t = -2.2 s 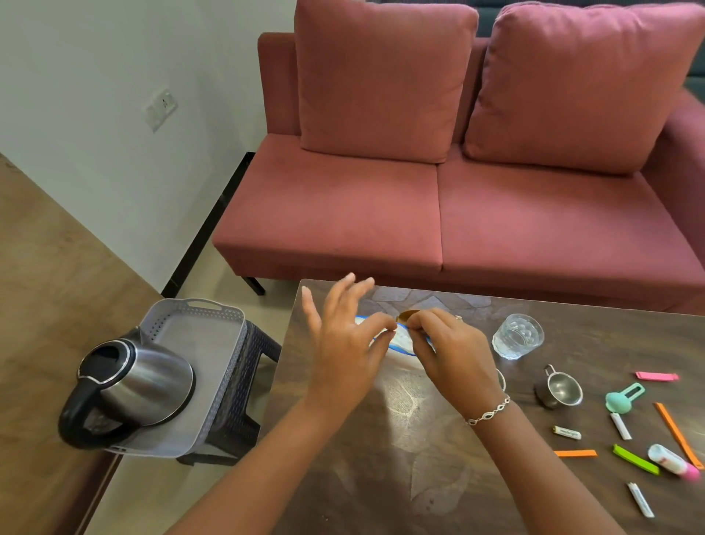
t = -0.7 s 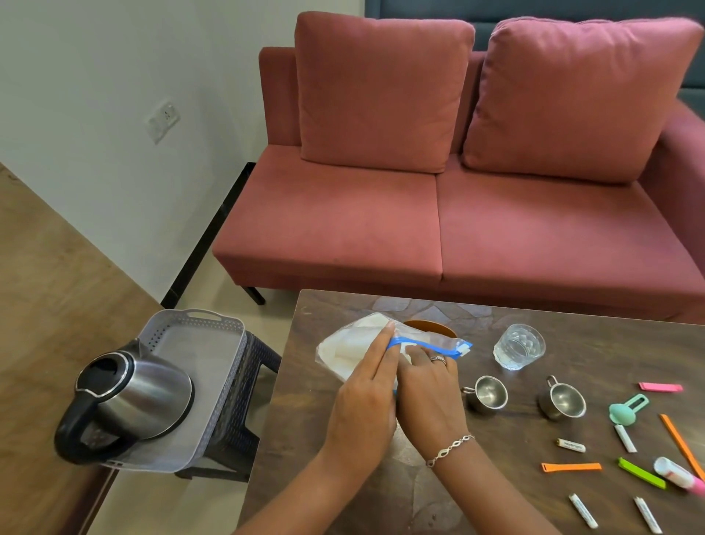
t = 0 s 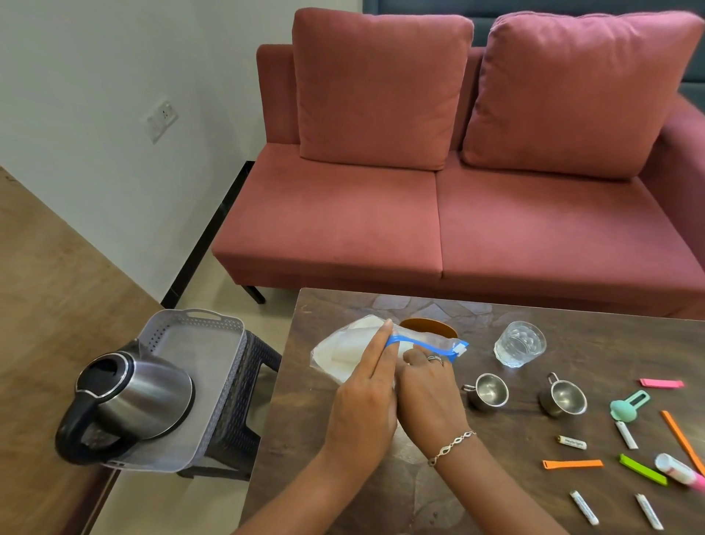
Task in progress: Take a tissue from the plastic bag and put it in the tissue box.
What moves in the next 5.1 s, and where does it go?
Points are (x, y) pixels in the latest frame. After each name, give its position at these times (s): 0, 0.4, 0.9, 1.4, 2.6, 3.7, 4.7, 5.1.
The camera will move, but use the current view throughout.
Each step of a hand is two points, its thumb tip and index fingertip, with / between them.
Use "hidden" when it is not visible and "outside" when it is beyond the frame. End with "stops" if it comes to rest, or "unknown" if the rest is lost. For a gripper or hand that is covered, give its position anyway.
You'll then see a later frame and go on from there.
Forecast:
clear zip bag of tissues with blue seal: (363, 349) (400, 348) (387, 363) (374, 389) (340, 467) (346, 482) stops
white tissue: hidden (404, 341) (407, 339) (454, 318) (442, 353) (420, 339) (393, 348) (378, 368)
left hand: (386, 385)/(398, 349) (377, 367)/(386, 329) (408, 365)/(386, 343) (348, 369)/(366, 345) (324, 410)/(329, 403) (367, 341)/(371, 343) (381, 321)/(389, 327) (329, 342)/(402, 356)
right hand: (392, 367)/(386, 361) (402, 384)/(393, 379) (426, 340)/(429, 322) (493, 296)/(519, 279) (473, 320)/(486, 305) (465, 322)/(483, 303) (392, 360)/(393, 337) (392, 388)/(372, 376)

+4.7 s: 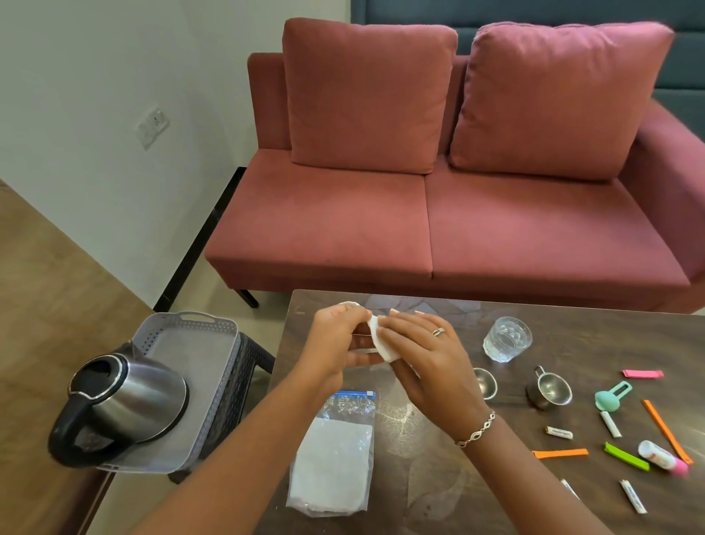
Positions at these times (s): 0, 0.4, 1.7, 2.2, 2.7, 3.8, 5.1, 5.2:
white tissue: (382, 338) (368, 358) (357, 353) (385, 349) (389, 328) (405, 324) (423, 314) (430, 304)
left hand: (370, 313)/(378, 318) (321, 336)/(391, 347) unknown
right hand: (381, 348)/(382, 327) (380, 370)/(362, 363) (373, 361)/(363, 359) (401, 322)/(404, 323) (410, 313)/(410, 312) (430, 312)/(428, 310) (436, 312)/(434, 291) (441, 297)/(442, 288)

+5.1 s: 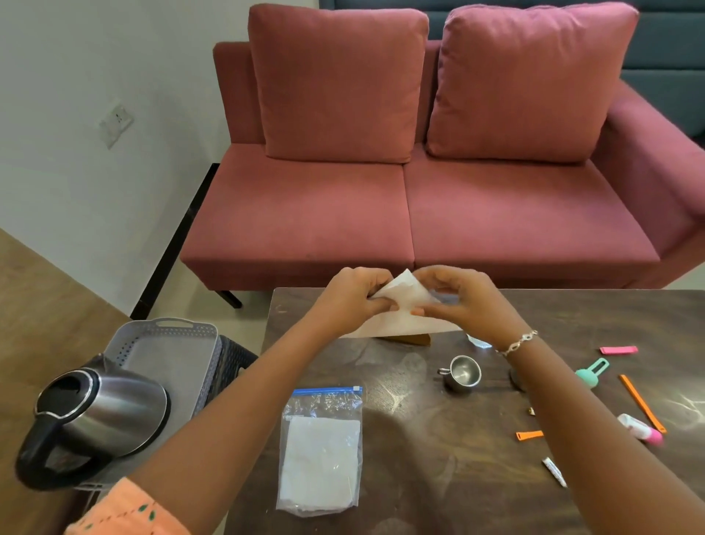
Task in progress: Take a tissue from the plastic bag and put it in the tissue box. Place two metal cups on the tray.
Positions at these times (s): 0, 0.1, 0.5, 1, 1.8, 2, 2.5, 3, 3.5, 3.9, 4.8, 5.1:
white tissue: (403, 309) (410, 299) (417, 291) (407, 318) (396, 331) (401, 335) (401, 328) (410, 327) stops
small steel cup with handle: (463, 374) (463, 374) (463, 374) (463, 374) (463, 374) (463, 374) (463, 374) (463, 374) (463, 374) (465, 373) (422, 381) (352, 366)
steel cup with handle: (534, 372) (534, 372) (534, 372) (534, 372) (534, 372) (534, 372) (534, 372) (534, 372) (531, 374) (533, 384) (503, 391) (410, 363)
left hand: (396, 303)/(392, 298) (399, 292)/(397, 284) (397, 274)/(402, 275) (392, 296)/(394, 299) (390, 329)/(393, 305) (397, 327)/(398, 309) (377, 351)/(367, 327) (380, 422)/(371, 401) (432, 381)/(428, 357) (444, 382)/(446, 366) (409, 403)/(415, 405) (342, 390)/(346, 391)
right hand: (414, 307)/(412, 285) (419, 291)/(420, 282) (437, 279)/(436, 276) (425, 305)/(423, 306) (407, 332)/(404, 305) (417, 326)/(410, 312) (425, 338)/(427, 310) (485, 442)/(483, 418) (550, 370)/(526, 353) (549, 372)/(537, 369) (510, 415)/(509, 418) (408, 390)/(407, 389)

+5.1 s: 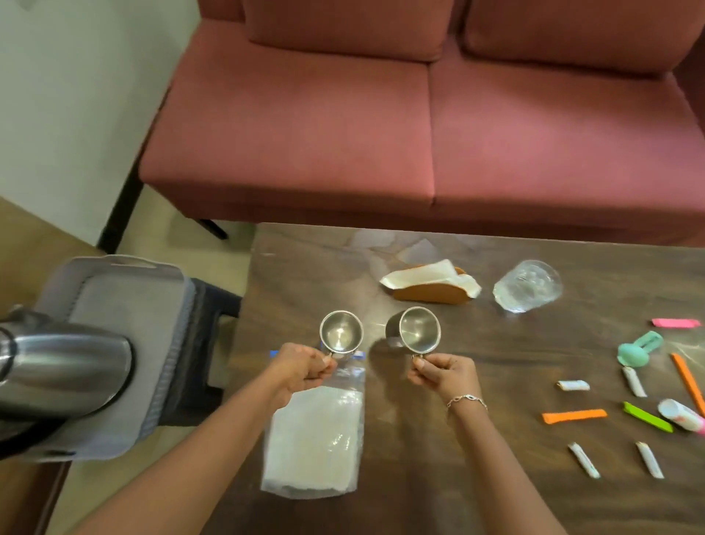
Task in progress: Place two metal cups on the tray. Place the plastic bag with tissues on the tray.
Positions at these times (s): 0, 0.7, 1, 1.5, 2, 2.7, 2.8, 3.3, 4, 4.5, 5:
clear zip bag of tissues with blue seal: (315, 428) (315, 428) (315, 428) (315, 428) (315, 428) (315, 428) (315, 428) (315, 428) (294, 429) (312, 391) (404, 420)
small steel cup with handle: (342, 333) (56, 251) (49, 264) (70, 281) stops
steel cup with handle: (416, 330) (148, 274) (127, 283) (116, 287) stops
left hand: (327, 361)/(333, 365) (27, 279)/(40, 282) (20, 288)/(35, 293) (51, 303)/(63, 306) (66, 307)/(68, 306) outside outside (220, 386)/(227, 385) (261, 422)/(259, 426) (270, 392)/(265, 394) (363, 368)/(309, 290)
right hand: (412, 364)/(412, 365) (132, 307)/(127, 307) (112, 311)/(114, 311) (105, 313)/(102, 312) (110, 313)/(106, 310) (160, 299)/(164, 297) (183, 304)/(185, 299) (342, 348)/(343, 344) (337, 420)/(343, 418) (369, 375)/(377, 384) (452, 366)/(453, 375)

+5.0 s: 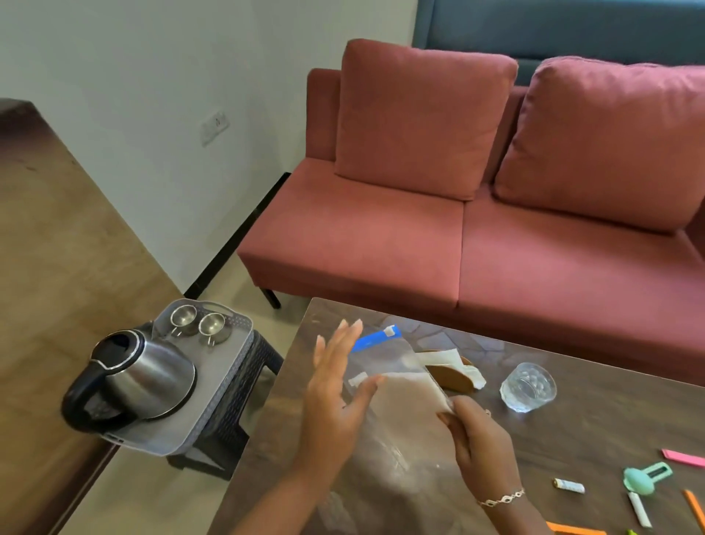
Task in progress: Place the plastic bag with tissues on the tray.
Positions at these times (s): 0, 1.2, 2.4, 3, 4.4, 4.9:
clear zip bag of tissues with blue seal: (399, 399) (392, 416) (455, 301) (419, 272) (399, 298) (303, 319)
left hand: (382, 372)/(363, 321) (420, 358)/(411, 358) (385, 248)/(376, 250) (375, 220)/(375, 226) (347, 246)/(352, 245) (244, 282)/(250, 277)
right hand: (445, 413)/(445, 421) (423, 353)/(426, 355) (570, 221)/(574, 224) (538, 227)/(568, 217) (435, 286)/(453, 266) (311, 305)/(307, 298)

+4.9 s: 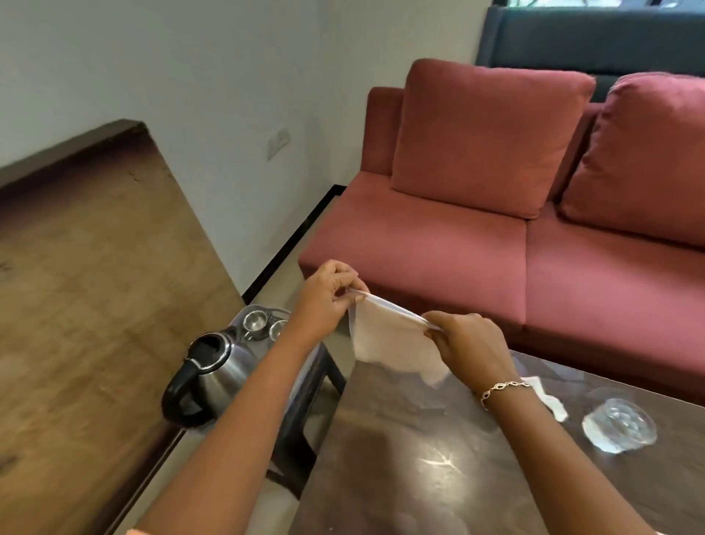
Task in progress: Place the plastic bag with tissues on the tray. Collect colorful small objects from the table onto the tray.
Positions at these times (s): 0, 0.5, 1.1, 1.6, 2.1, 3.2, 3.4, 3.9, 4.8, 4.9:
clear zip bag of tissues with blue seal: (397, 336) (266, 317) (240, 327) (242, 341) (247, 339) (262, 360) (262, 360) (262, 360) hidden hidden
left hand: (353, 299)/(359, 295) (240, 297)/(245, 292) (213, 313)/(218, 314) (209, 326)/(219, 328) (215, 316)/(217, 312) (467, 477)/(438, 410) (514, 506)/(482, 431) (550, 522)/(524, 448) outside/(651, 528) outside
right hand: (419, 325)/(411, 317) (291, 314)/(286, 309) (262, 336)/(256, 331) (262, 346)/(259, 337) (281, 343)/(276, 322) (491, 487)/(517, 437) (542, 513)/(570, 463) outside/(637, 512) outside outside

